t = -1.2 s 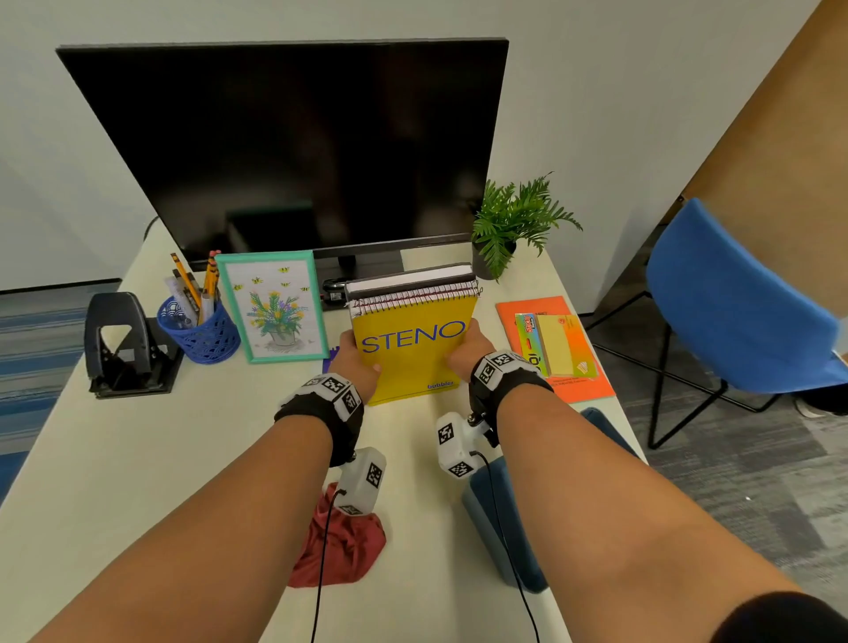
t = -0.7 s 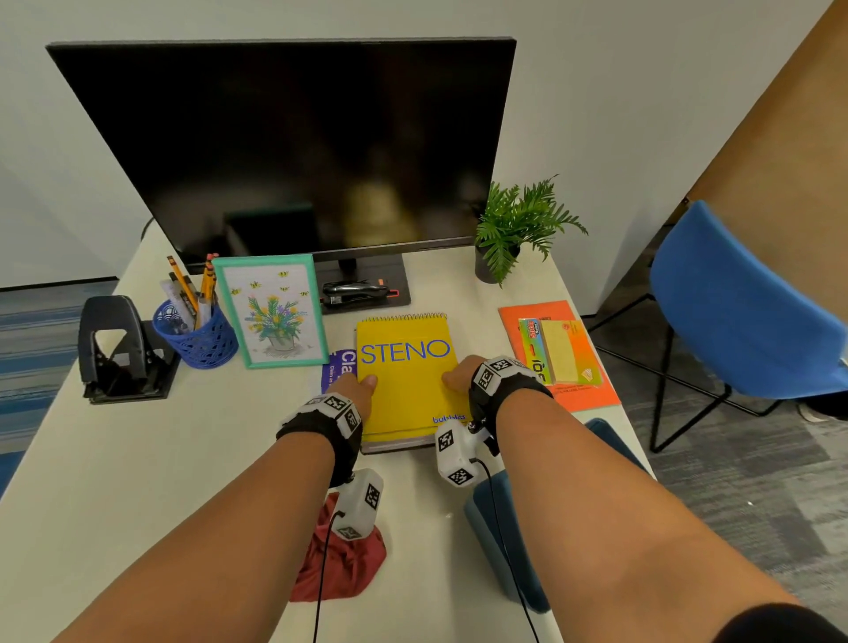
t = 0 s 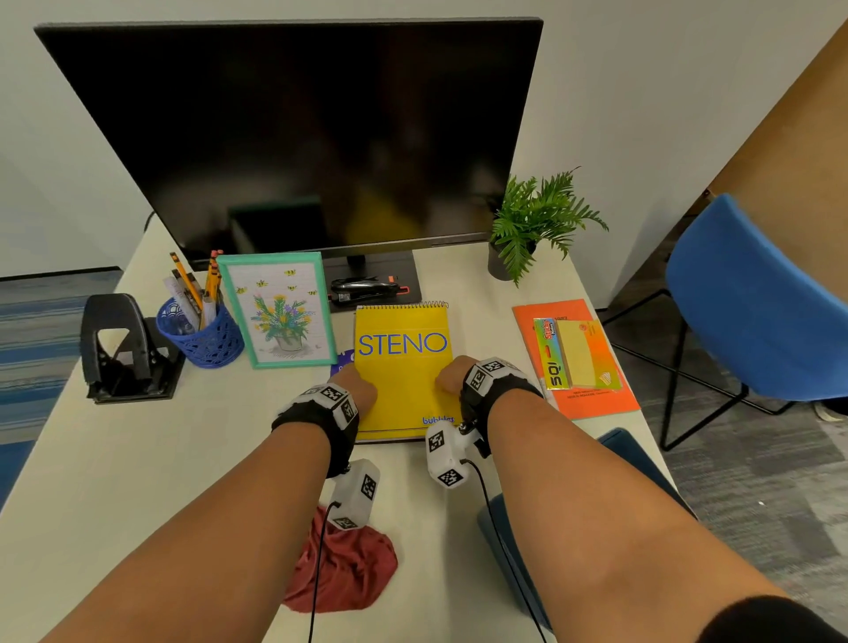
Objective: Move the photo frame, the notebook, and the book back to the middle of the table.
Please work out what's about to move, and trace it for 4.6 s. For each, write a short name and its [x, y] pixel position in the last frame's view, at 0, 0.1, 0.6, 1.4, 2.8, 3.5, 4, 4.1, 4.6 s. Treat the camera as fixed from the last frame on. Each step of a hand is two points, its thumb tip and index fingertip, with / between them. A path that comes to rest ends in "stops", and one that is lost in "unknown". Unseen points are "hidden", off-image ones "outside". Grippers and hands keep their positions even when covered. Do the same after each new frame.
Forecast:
orange book with yellow sticky-note pack: [575, 357] [575, 357] [575, 357] [566, 334] [484, 352] [481, 345] [479, 339] [478, 338] [447, 307]
left hand: [365, 391]/[361, 382] [363, 391]/[359, 382] [368, 399]/[369, 353] [407, 413]/[406, 356] [405, 416]/[399, 367] [411, 412]/[398, 359] [410, 413]/[397, 359] [410, 413]/[397, 360] [387, 372]/[380, 365]
right hand: [442, 392]/[451, 386] [445, 388]/[446, 385] [451, 386]/[453, 378] [543, 386]/[557, 350] [499, 398]/[506, 374] unknown

